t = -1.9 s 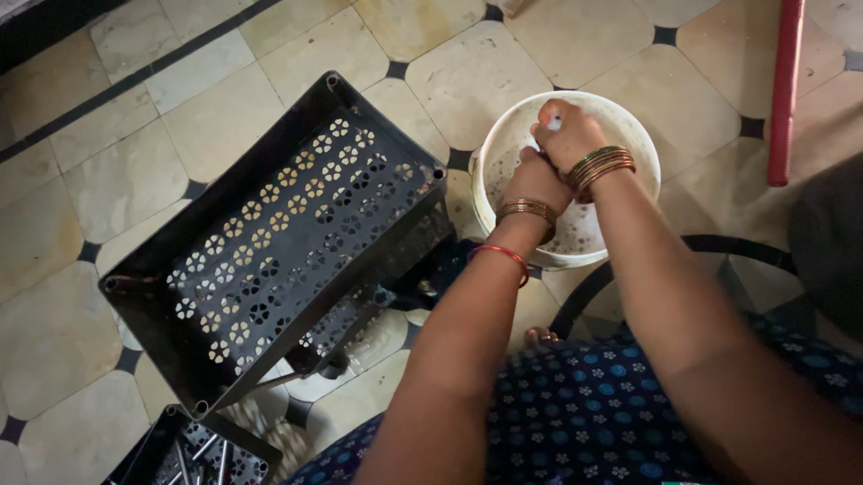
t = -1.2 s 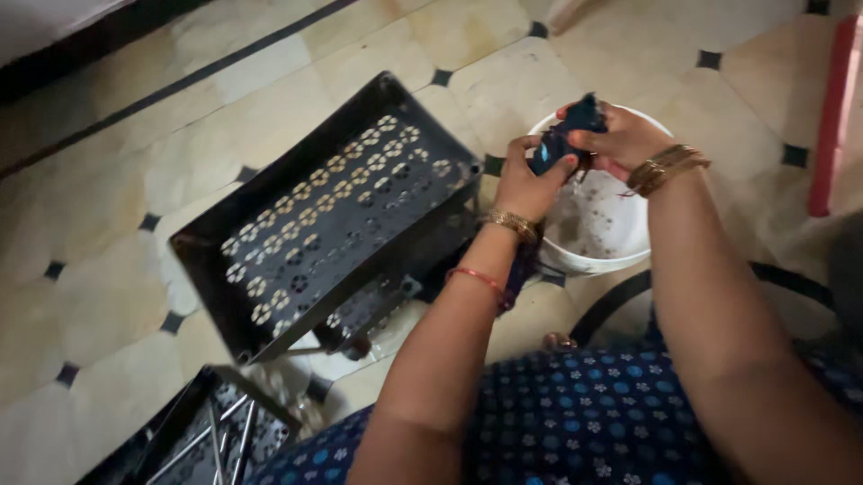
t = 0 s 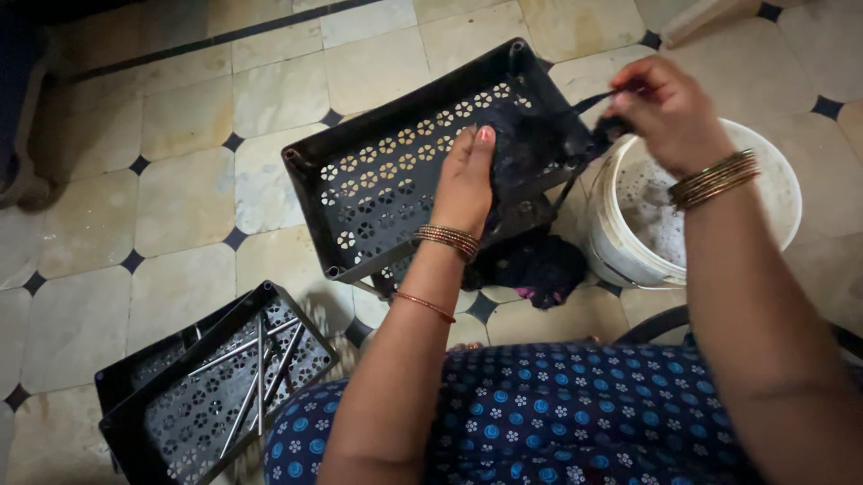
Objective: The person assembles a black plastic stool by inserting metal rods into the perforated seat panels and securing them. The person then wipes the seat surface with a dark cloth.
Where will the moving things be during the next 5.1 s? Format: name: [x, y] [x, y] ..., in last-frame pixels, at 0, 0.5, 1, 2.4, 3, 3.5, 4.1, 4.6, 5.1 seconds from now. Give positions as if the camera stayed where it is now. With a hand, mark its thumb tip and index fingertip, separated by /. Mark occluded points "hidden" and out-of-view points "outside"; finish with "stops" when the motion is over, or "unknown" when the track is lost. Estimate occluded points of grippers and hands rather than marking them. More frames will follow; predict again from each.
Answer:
black plastic two-tier rack with metal rods: [418, 175] [418, 175] [440, 175] [507, 163] [499, 158] [479, 156] [475, 160] [472, 147] [458, 129]
dark patterned cloth: [533, 145] [531, 150] [539, 128] [385, 180] [352, 174] [444, 245] [552, 203] [478, 270] [464, 278]
left hand: [487, 131]/[486, 124] [511, 126]/[463, 136] [324, 155]/[298, 142] [358, 195]/[312, 150] [354, 189]/[311, 145] [340, 193]/[306, 148] [347, 188]/[321, 166] [342, 132]/[346, 133] [383, 105]/[347, 65]
right hand: [616, 100]/[618, 84] [620, 75]/[616, 72] [560, 41]/[553, 47] [402, 160]/[386, 159] [380, 159]/[356, 147] [430, 233]/[403, 251] [586, 161]/[568, 167] [518, 217]/[512, 208] [439, 186]/[470, 156]

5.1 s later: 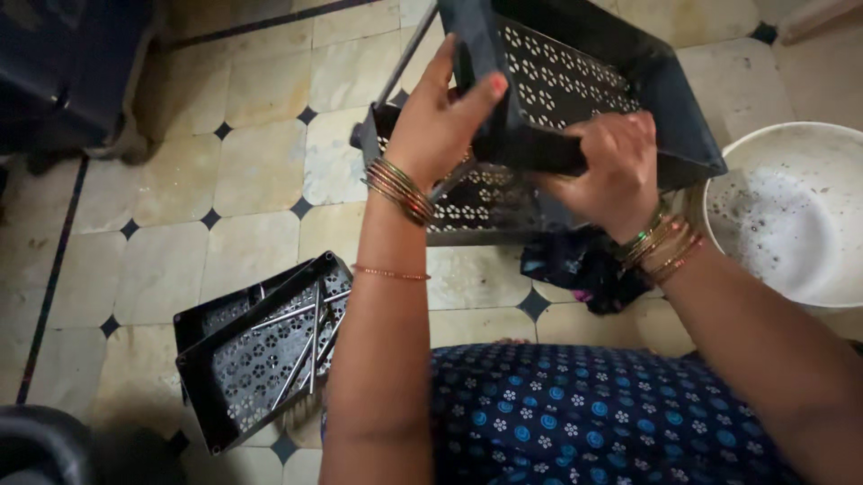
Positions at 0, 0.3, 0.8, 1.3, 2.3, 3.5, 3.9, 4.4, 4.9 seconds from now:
black plastic two-tier rack with metal rods: [553, 115] [536, 116] [522, 133] [515, 125] [536, 129] [524, 137] [550, 145] [554, 103] [500, 100]
left hand: [491, 80]/[456, 39] [481, 121]/[470, 119] [521, 131]/[497, 135] [487, 122]/[471, 129] [550, 245]/[528, 227] [508, 238]/[483, 234] [520, 237]/[494, 232] [490, 175]/[473, 184] [467, 201]/[474, 209]
right hand: [530, 170]/[570, 141] [535, 154]/[569, 103] [525, 115]/[530, 54] [558, 150]/[596, 29] [619, 119]/[635, 118] [538, 241]/[517, 226] [541, 244]/[525, 231] [692, 171]/[714, 134] [588, 167]/[607, 145]

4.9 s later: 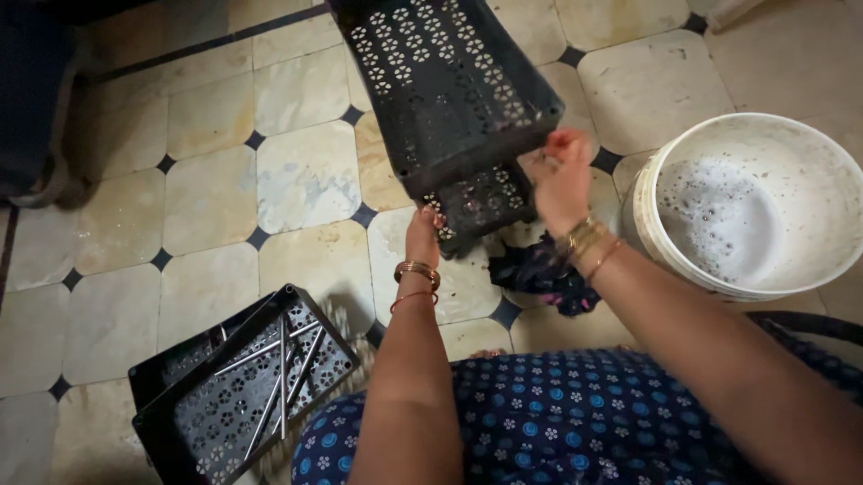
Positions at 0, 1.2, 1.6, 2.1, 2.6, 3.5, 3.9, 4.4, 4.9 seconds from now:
black plastic two-tier rack with metal rods: [445, 101] [465, 104] [458, 116] [446, 124] [441, 112] [428, 116] [458, 132] [455, 163] [461, 153]
left hand: [425, 207]/[433, 213] [498, 184]/[495, 201] [497, 179]/[486, 186] [487, 186]/[500, 185] [483, 174]/[498, 187] [368, 142]/[436, 143] [431, 141]/[437, 161] [467, 246]/[448, 241] [439, 253]/[434, 247]
right hand: [539, 163]/[554, 140] [512, 211]/[509, 217] [497, 223]/[494, 219] [496, 220]/[492, 216] [502, 208]/[491, 200] [499, 248]/[515, 205] [527, 197]/[539, 193] [507, 242]/[505, 228] [517, 245]/[514, 231]

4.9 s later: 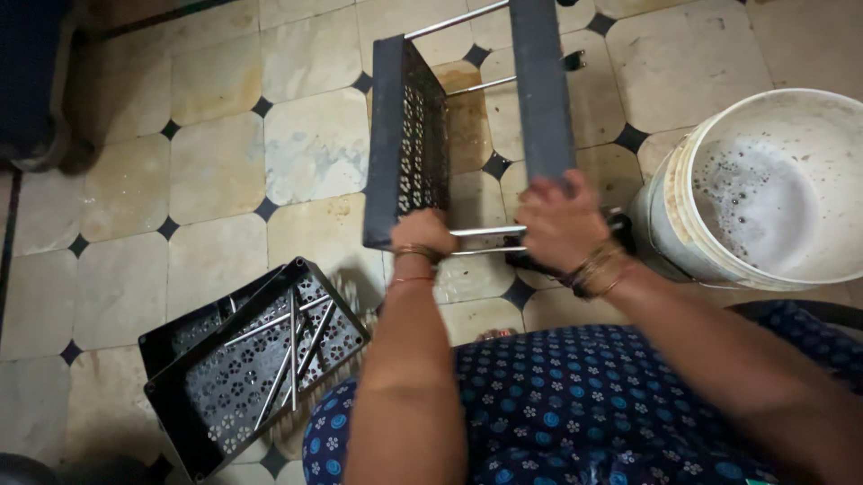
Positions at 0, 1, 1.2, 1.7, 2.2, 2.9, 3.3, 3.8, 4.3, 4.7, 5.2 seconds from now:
black plastic two-tier rack with metal rods: [472, 135] [481, 126] [486, 128] [469, 132] [480, 64] [465, 76] [459, 94] [467, 99] [448, 131] [448, 123] [475, 124]
left hand: [447, 239]/[442, 233] [429, 231]/[434, 221] [437, 196]/[438, 173] [404, 161]/[355, 157] [399, 133]/[352, 100] [425, 128]/[391, 41] [378, 52]/[401, 13] [372, 69]/[383, 35] [355, 129]/[351, 104] [386, 166]/[373, 134] [466, 194]/[462, 177]
right hand: [528, 233]/[525, 219] [515, 257]/[519, 229] [512, 251]/[522, 231] [524, 250]/[529, 230] [577, 171]/[598, 134] [563, 141]/[576, 119] [522, 166]/[508, 137] [513, 181]/[496, 144] [508, 156]/[484, 144] [526, 134]/[495, 127] [590, 108]/[607, 42]

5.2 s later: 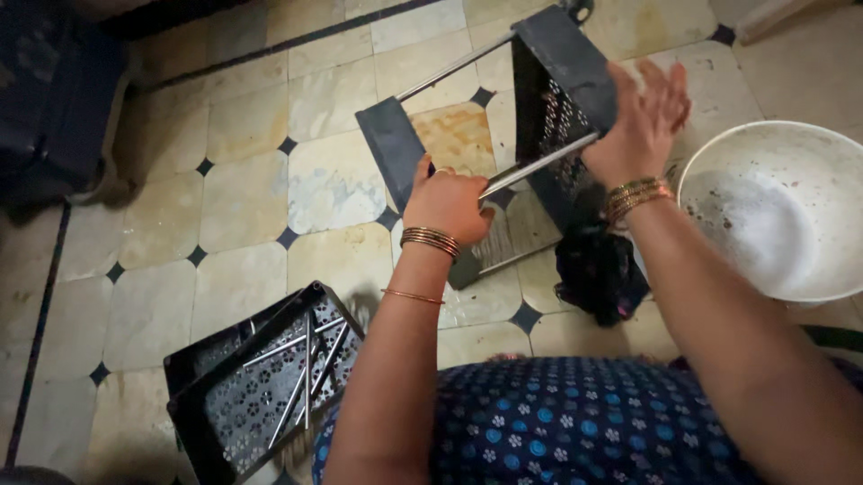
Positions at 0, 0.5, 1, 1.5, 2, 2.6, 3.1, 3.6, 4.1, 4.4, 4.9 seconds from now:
black plastic two-tier rack with metal rods: [492, 148] [499, 150] [501, 147] [502, 140] [500, 139] [504, 178] [509, 196] [512, 190] [524, 203] [494, 205] [505, 170]
left hand: [484, 212]/[480, 196] [485, 201]/[492, 201] [490, 200]/[497, 200] [510, 200]/[491, 207] [518, 203]/[492, 215] [449, 169]/[439, 148] [438, 184]/[429, 180] [440, 184]/[434, 179] [395, 184]/[384, 199] [394, 192]/[396, 181] [452, 218]/[403, 217]
right hand: [599, 135]/[614, 75] [605, 123]/[602, 76] [625, 119]/[611, 69] [600, 146]/[610, 71] [561, 82]/outside [577, 148]/[622, 73] [581, 136]/[578, 107] [583, 110]/[578, 93] [482, 196]/[490, 163] [454, 223]/[489, 215] [475, 252]/[480, 249]

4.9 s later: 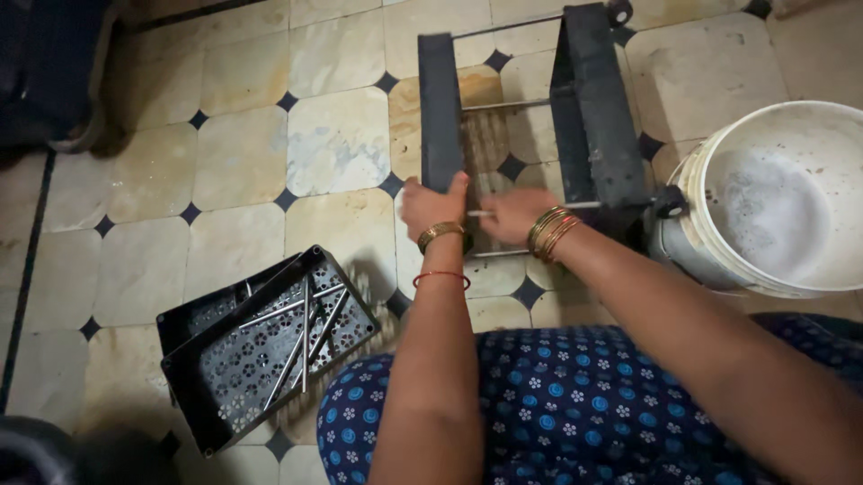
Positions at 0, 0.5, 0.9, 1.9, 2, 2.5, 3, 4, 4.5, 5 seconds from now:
black plastic two-tier rack with metal rods: [523, 135] [527, 143] [537, 139] [524, 135] [523, 134] [500, 124] [501, 123] [496, 126] [494, 139] [495, 134]
left hand: [464, 184]/[413, 181] [462, 207]/[416, 184] [466, 207]/[423, 177] [540, 231]/[523, 222] [540, 223]/[520, 222] [526, 204]/[500, 210] [544, 204]/[537, 201] [581, 208]/[566, 204] [591, 211]/[590, 202] [611, 205]/[609, 197]
right hand: [486, 220]/[491, 218] [483, 245]/[489, 243] [484, 247]/[491, 247] [577, 227]/[585, 226] [601, 235]/[611, 233] [614, 284]/[598, 267] [608, 215]/[619, 211] [587, 155]/[605, 113] [623, 140]/[618, 96] [642, 124]/[631, 84]

